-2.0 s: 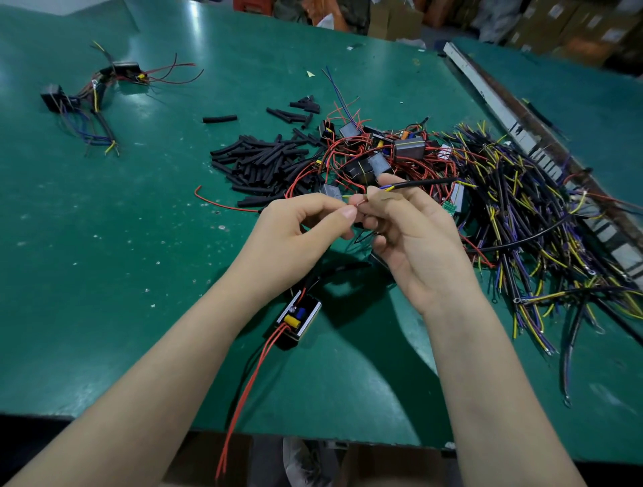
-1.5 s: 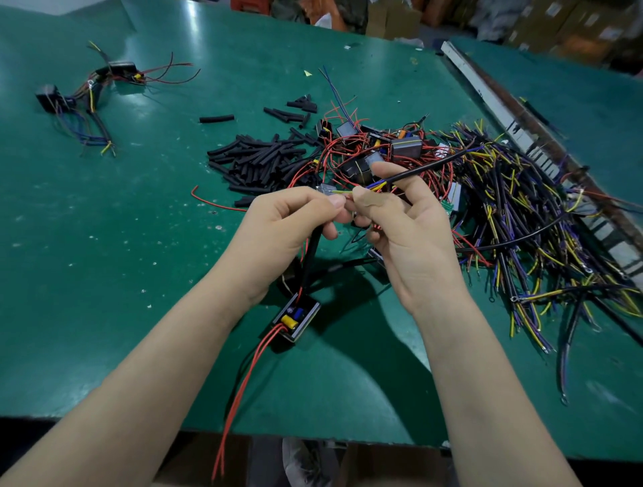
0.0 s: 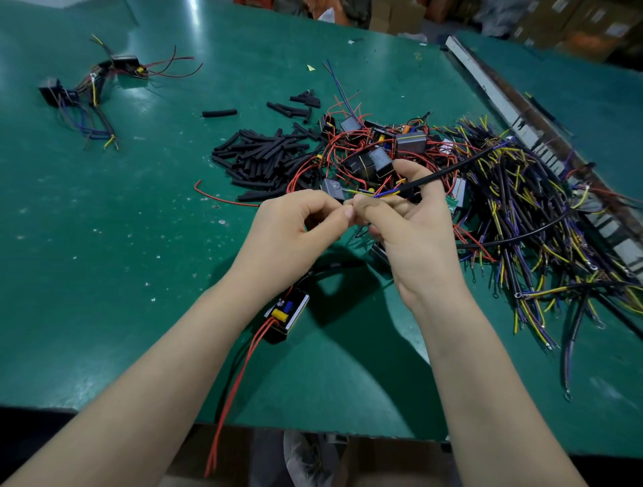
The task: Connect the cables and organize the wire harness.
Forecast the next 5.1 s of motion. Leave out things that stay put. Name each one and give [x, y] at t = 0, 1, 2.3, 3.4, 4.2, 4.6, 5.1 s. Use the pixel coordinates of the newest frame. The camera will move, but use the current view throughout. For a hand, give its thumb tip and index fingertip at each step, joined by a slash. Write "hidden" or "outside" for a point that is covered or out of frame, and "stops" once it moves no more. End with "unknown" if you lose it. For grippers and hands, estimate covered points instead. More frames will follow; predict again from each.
black cable with yellow and purple wires: [442, 173] [441, 174] [470, 168] [455, 183] [470, 198] [467, 204] [475, 195]
left hand: [346, 211]/[347, 226] [349, 207]/[356, 224] [349, 203]/[351, 233] [352, 211]/[362, 229] [356, 225]/[359, 240] [353, 213]/[362, 222] [351, 223]/[364, 237]
right hand: [354, 199]/[388, 163] [369, 182]/[383, 172] [353, 198]/[377, 155] [366, 181]/[385, 158] [356, 195]/[385, 171] [381, 180]/[389, 157] [357, 202]/[378, 157]

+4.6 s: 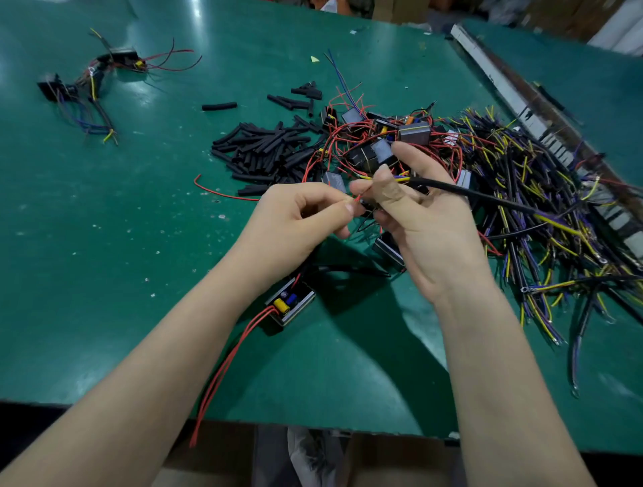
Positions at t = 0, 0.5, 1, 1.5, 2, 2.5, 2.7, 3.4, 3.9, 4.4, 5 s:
black cable with yellow and purple wires: [469, 194] [478, 185] [464, 210] [447, 248] [448, 179] [428, 167] [476, 181] [462, 199] [462, 207] [474, 194] [467, 178]
metal-cased driver modules with red wires: [289, 300] [281, 312] [286, 301] [278, 302] [257, 292] [240, 283] [276, 287] [285, 290] hidden hidden hidden
left hand: [352, 204]/[360, 214] [349, 215]/[362, 229] [349, 203]/[359, 217] [344, 204]/[351, 220] [339, 204]/[346, 217] [345, 191]/[324, 203] [341, 189]/[342, 205] [353, 220]/[357, 210] [364, 270]/[368, 265] [357, 209]/[372, 194] [349, 222]/[348, 230]
right hand: [380, 169]/[388, 147] [355, 194]/[377, 146] [365, 174]/[369, 154] [353, 191]/[342, 176] [346, 188]/[347, 213] [346, 201]/[349, 217] [359, 175]/[347, 205] [387, 184]/[390, 156] [378, 196]/[391, 155] [387, 186]/[401, 174] [385, 182]/[365, 182]

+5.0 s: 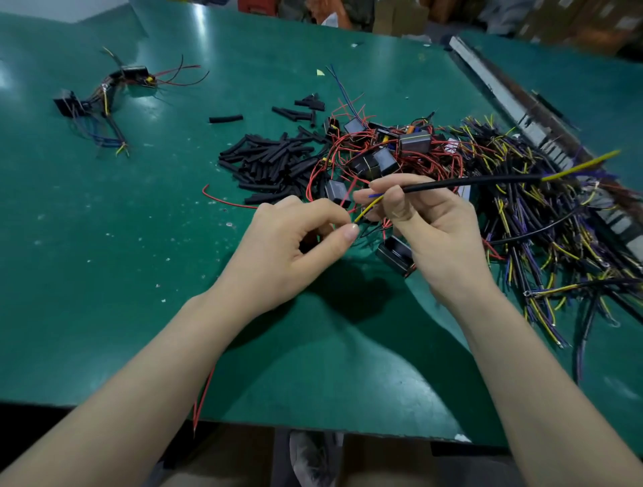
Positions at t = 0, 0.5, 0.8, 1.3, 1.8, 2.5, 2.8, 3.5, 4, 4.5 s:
black cable with yellow and purple wires: [467, 182] [465, 192] [462, 162] [444, 151] [434, 145] [457, 165] [459, 166] [457, 212] [445, 230] [452, 214]
left hand: [354, 225]/[353, 233] [348, 212]/[346, 229] [348, 215]/[352, 230] [351, 219]/[356, 236] [358, 237]/[354, 250] [349, 223]/[352, 237] [352, 224]/[355, 236] [348, 217]/[352, 228] [347, 222]/[355, 233] [338, 213]/[344, 217]
right hand: [389, 187]/[369, 187] [386, 183]/[363, 172] [386, 182]/[369, 173] [376, 187]/[367, 179] [372, 187]/[370, 181] [396, 181]/[384, 167] [373, 197]/[375, 177] [370, 194]/[382, 194] [366, 196]/[389, 198] [359, 209]/[367, 187]

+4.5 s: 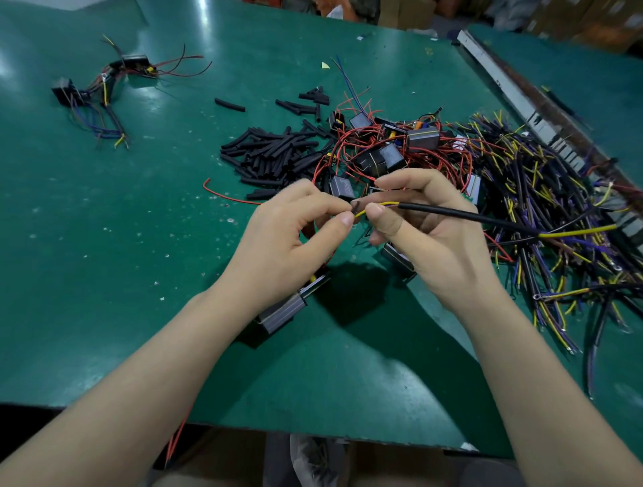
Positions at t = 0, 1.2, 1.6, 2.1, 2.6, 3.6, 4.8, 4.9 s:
black cable with yellow and purple wires: [466, 216] [455, 195] [460, 195] [464, 193] [464, 192] [466, 195] [452, 206] [455, 205]
left hand: [345, 212]/[352, 217] [351, 214]/[359, 214] [356, 219]/[368, 220] [340, 203]/[358, 212] [356, 218]/[368, 219] [343, 222]/[350, 231] [348, 205]/[353, 205] [349, 204]/[357, 205]
right hand: [368, 209]/[377, 186] [374, 194]/[370, 213] [373, 195]/[360, 222] [369, 199]/[362, 213] [363, 203]/[361, 220] [372, 207]/[373, 232] [361, 208]/[354, 218] [366, 210]/[357, 219]

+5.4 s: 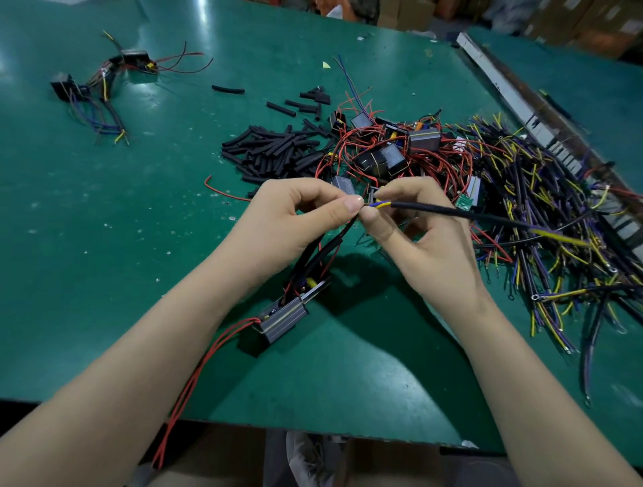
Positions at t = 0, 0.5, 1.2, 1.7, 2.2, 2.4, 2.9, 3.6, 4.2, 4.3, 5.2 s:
black cable with yellow and purple wires: [459, 213] [467, 230] [444, 258] [466, 170] [464, 216] [464, 224] [465, 204] [452, 241] [457, 208] [450, 196] [453, 201]
metal-cased driver modules with red wires: [282, 319] [257, 328] [261, 288] [263, 285] [257, 283] [257, 283] [257, 284] [251, 285] [245, 294] [244, 296] [250, 284]
left hand: [365, 201]/[364, 215] [379, 227]/[361, 246] [374, 205]/[373, 223] [371, 204]/[373, 213] [362, 213]/[368, 231] [362, 219]/[365, 233] [358, 222]/[365, 233] [359, 232]/[364, 235] [362, 244]/[346, 246] [358, 242]/[344, 243] [360, 230]/[359, 243]
right hand: [367, 206]/[374, 194] [357, 228]/[349, 218] [366, 218]/[369, 205] [381, 200]/[365, 198] [367, 208]/[365, 207] [367, 210]/[369, 211] [373, 207]/[369, 199] [362, 222]/[362, 224] [362, 215]/[358, 223] [360, 213]/[361, 226] [364, 207]/[357, 215]

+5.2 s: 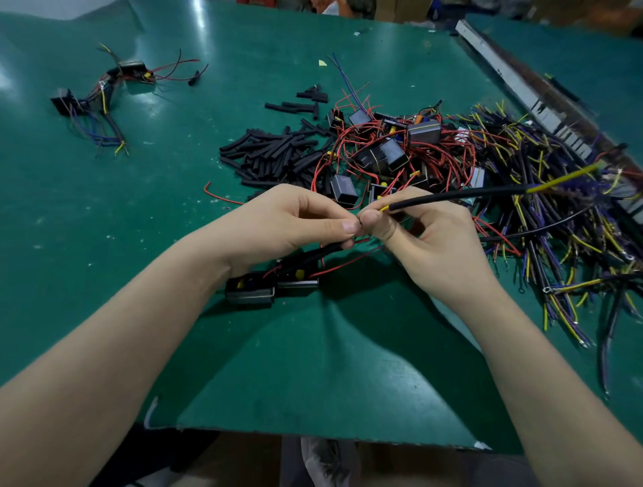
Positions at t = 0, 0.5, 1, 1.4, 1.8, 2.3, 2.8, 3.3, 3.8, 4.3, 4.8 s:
black cable with yellow and purple wires: [456, 195] [432, 153] [448, 183] [464, 199] [442, 163] [429, 133] [452, 135] [436, 138] [370, 142] [367, 155] [376, 159]
metal-cased driver modules with red wires: [250, 290] [254, 282] [258, 273] [259, 288] [252, 304] [300, 327] [348, 349] [346, 345] [357, 369] [357, 380] [340, 372]
left hand: [361, 229]/[360, 243] [356, 202]/[331, 220] [374, 225]/[359, 239] [378, 242]/[366, 237] [371, 249]/[350, 245] [367, 222]/[352, 226] [378, 229]/[373, 235] [369, 223]/[371, 223] [368, 242]/[360, 242] stops
right hand: [364, 205]/[358, 214] [367, 207]/[383, 241] [368, 207]/[361, 219] [370, 204]/[362, 210] [361, 210]/[365, 235] [372, 199]/[385, 235] [399, 179]/[386, 196] [381, 193]/[374, 206] [366, 213]/[362, 217] [362, 225]/[362, 235] [370, 220]/[365, 231]

